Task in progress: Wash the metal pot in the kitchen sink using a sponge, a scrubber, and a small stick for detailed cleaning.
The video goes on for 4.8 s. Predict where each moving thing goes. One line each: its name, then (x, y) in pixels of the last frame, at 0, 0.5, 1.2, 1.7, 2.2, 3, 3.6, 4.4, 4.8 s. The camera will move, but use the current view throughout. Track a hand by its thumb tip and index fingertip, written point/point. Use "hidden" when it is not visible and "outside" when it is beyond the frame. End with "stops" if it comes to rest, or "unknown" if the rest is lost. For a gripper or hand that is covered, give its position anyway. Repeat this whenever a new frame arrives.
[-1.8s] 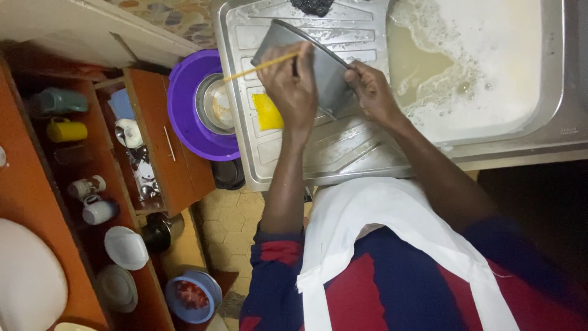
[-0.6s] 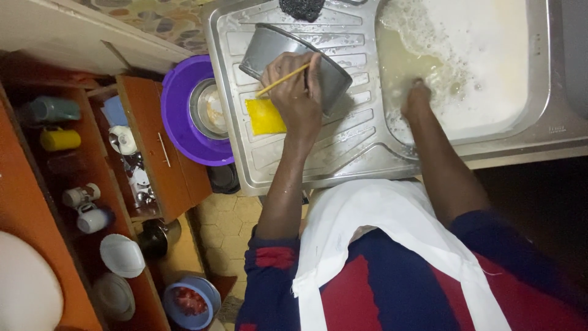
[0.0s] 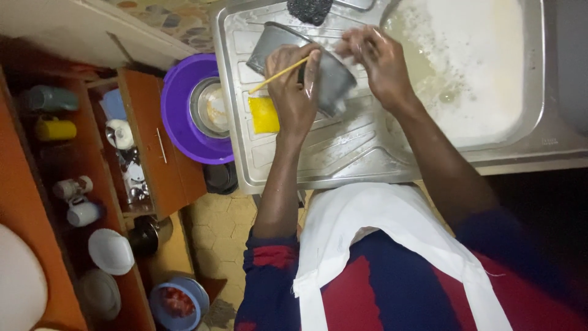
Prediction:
grey metal pot: (302, 69) (311, 71) (313, 77) (311, 76) (309, 74) (306, 77) (314, 77) (339, 90) (324, 90)
thin wooden stick: (279, 74) (247, 68) (242, 62) (239, 52) (277, 76) (265, 67) (284, 86) (273, 76) (264, 100)
left hand: (313, 53)/(318, 48) (296, 47)/(294, 47) (278, 39)/(282, 43) (289, 41)/(294, 50) (319, 57)/(318, 62) (315, 57)/(314, 58) (319, 82)/(318, 87) (321, 68)/(323, 67) (299, 79)/(308, 74)
right hand: (351, 41)/(341, 39) (355, 92)/(347, 88) (363, 77)/(356, 90) (358, 74)/(356, 89) (350, 71)/(343, 84) (346, 76)/(341, 90) (348, 70)/(344, 90) (350, 125)/(364, 39) (327, 134)/(356, 64)

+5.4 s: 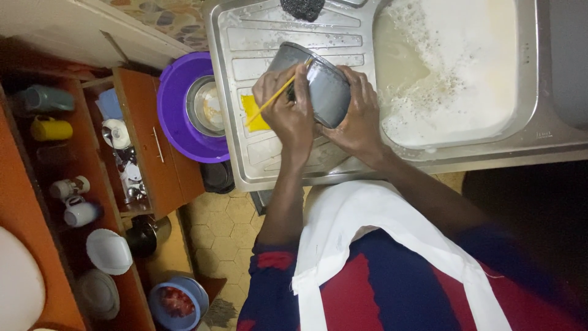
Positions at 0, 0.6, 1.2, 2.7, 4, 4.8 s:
thin wooden stick: (277, 94) (277, 88) (263, 82) (271, 97) (266, 85) (269, 72)
left hand: (302, 68)/(301, 65) (307, 66)/(310, 62) (296, 64)/(299, 60) (303, 70)/(306, 64) (295, 61)/(300, 58) (298, 48)/(306, 48)
right hand: (311, 118)/(339, 64) (312, 115)/(335, 66) (310, 124)/(343, 65) (309, 111)/(334, 64) (314, 115)/(351, 66) (321, 117)/(348, 65)

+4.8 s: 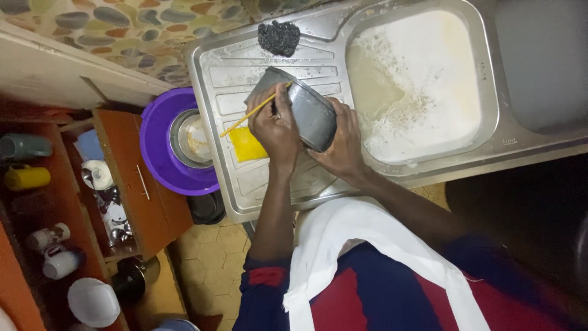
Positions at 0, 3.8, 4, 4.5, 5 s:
thin wooden stick: (255, 110) (259, 107) (253, 106) (257, 110) (268, 115)
left hand: (282, 87)/(288, 86) (287, 87)/(292, 84) (281, 82)/(284, 79) (284, 83)/(289, 82) (296, 91)/(301, 91)
right hand: (308, 145)/(328, 97) (402, 149)/(400, 97) (309, 163)/(335, 99) (312, 149)/(327, 92) (310, 146)/(326, 89)

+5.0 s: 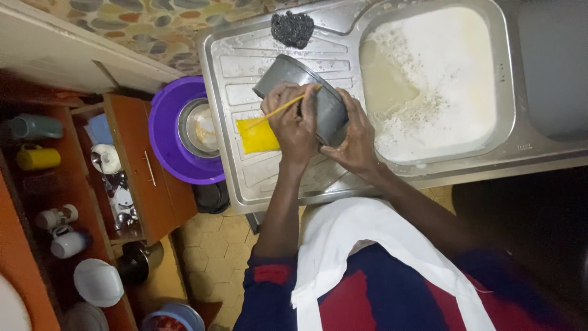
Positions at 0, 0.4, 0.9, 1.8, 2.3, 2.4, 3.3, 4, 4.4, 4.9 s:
grey metal pot: (303, 98) (298, 95) (296, 96) (296, 98) (317, 111) (322, 120) (314, 129) (307, 124) stops
thin wooden stick: (278, 109) (276, 103) (264, 101) (255, 146) (258, 141) (240, 130) (244, 68) (260, 104) (258, 95) (271, 106)
left hand: (308, 87)/(313, 86) (306, 86)/(311, 87) (279, 83)/(286, 81) (293, 100)/(297, 96) (278, 108)/(287, 99) (277, 104)/(289, 102) (278, 75)/(288, 92) (307, 88)/(310, 87) (302, 85)/(305, 87) (289, 93)/(295, 95)
right hand: (319, 143)/(338, 86) (317, 136)/(333, 80) (319, 136)/(340, 91) (316, 139)/(340, 95) (341, 165)/(335, 153) (367, 130)/(366, 120) (337, 103)/(337, 111) (321, 95)/(318, 89) (337, 91)/(321, 98) (353, 92)/(349, 124)

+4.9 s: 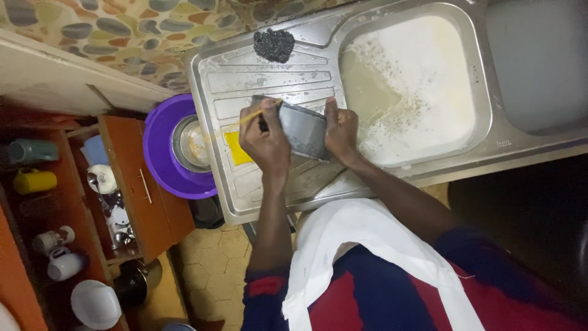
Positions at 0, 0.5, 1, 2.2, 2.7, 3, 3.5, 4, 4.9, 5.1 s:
grey metal pot: (291, 127) (286, 127) (285, 125) (277, 122) (272, 118) (278, 123) (279, 124) (276, 122) stops
thin wooden stick: (252, 115) (250, 142) (258, 142) (247, 137) (226, 126) (224, 125) (242, 133) (229, 124) (238, 117) (228, 111)
left hand: (267, 101)/(274, 103) (271, 116)/(273, 114) (275, 115)/(280, 115) (271, 113)/(275, 108) (255, 104)/(261, 101) (249, 103)/(257, 102) (261, 108)/(269, 105) (253, 101)/(264, 101) (273, 103)/(276, 103) (263, 99)/(270, 102)
right hand: (333, 98)/(331, 129) (334, 96)/(330, 126) (332, 98)/(326, 131) (318, 94)/(317, 129) (315, 110)/(313, 133) (316, 116)/(318, 135) (311, 112)/(315, 137) (307, 107)/(313, 134) (303, 107)/(315, 128) (305, 106)/(315, 125)

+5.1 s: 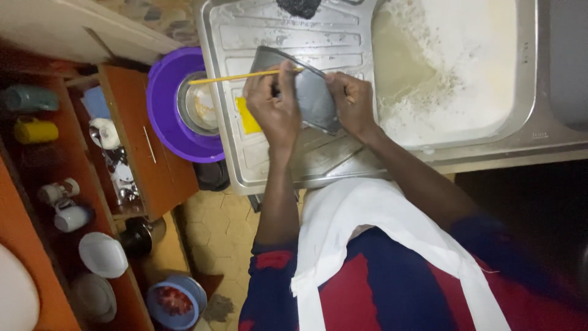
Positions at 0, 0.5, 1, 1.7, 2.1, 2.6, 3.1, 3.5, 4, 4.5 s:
thin wooden stick: (244, 76) (230, 69) (232, 68) (246, 73) (251, 75) (260, 82) (231, 65) (229, 63) (240, 65) (261, 80)
left hand: (287, 64)/(293, 68) (268, 56)/(274, 60) (275, 58)/(282, 62) (285, 62)/(291, 62) (293, 61)/(300, 66) (298, 62)/(303, 68) (275, 48)/(282, 62) (272, 46)/(281, 62) (286, 52)/(293, 64) (301, 62)/(302, 76)
right hand: (331, 76)/(339, 99) (344, 88)/(344, 104) (338, 84)/(338, 101) (335, 81)/(336, 99) (342, 83)/(339, 103) (336, 79)/(331, 101) (338, 83)/(334, 101) (333, 78)/(329, 98) (337, 80)/(333, 101) (344, 85)/(342, 104)

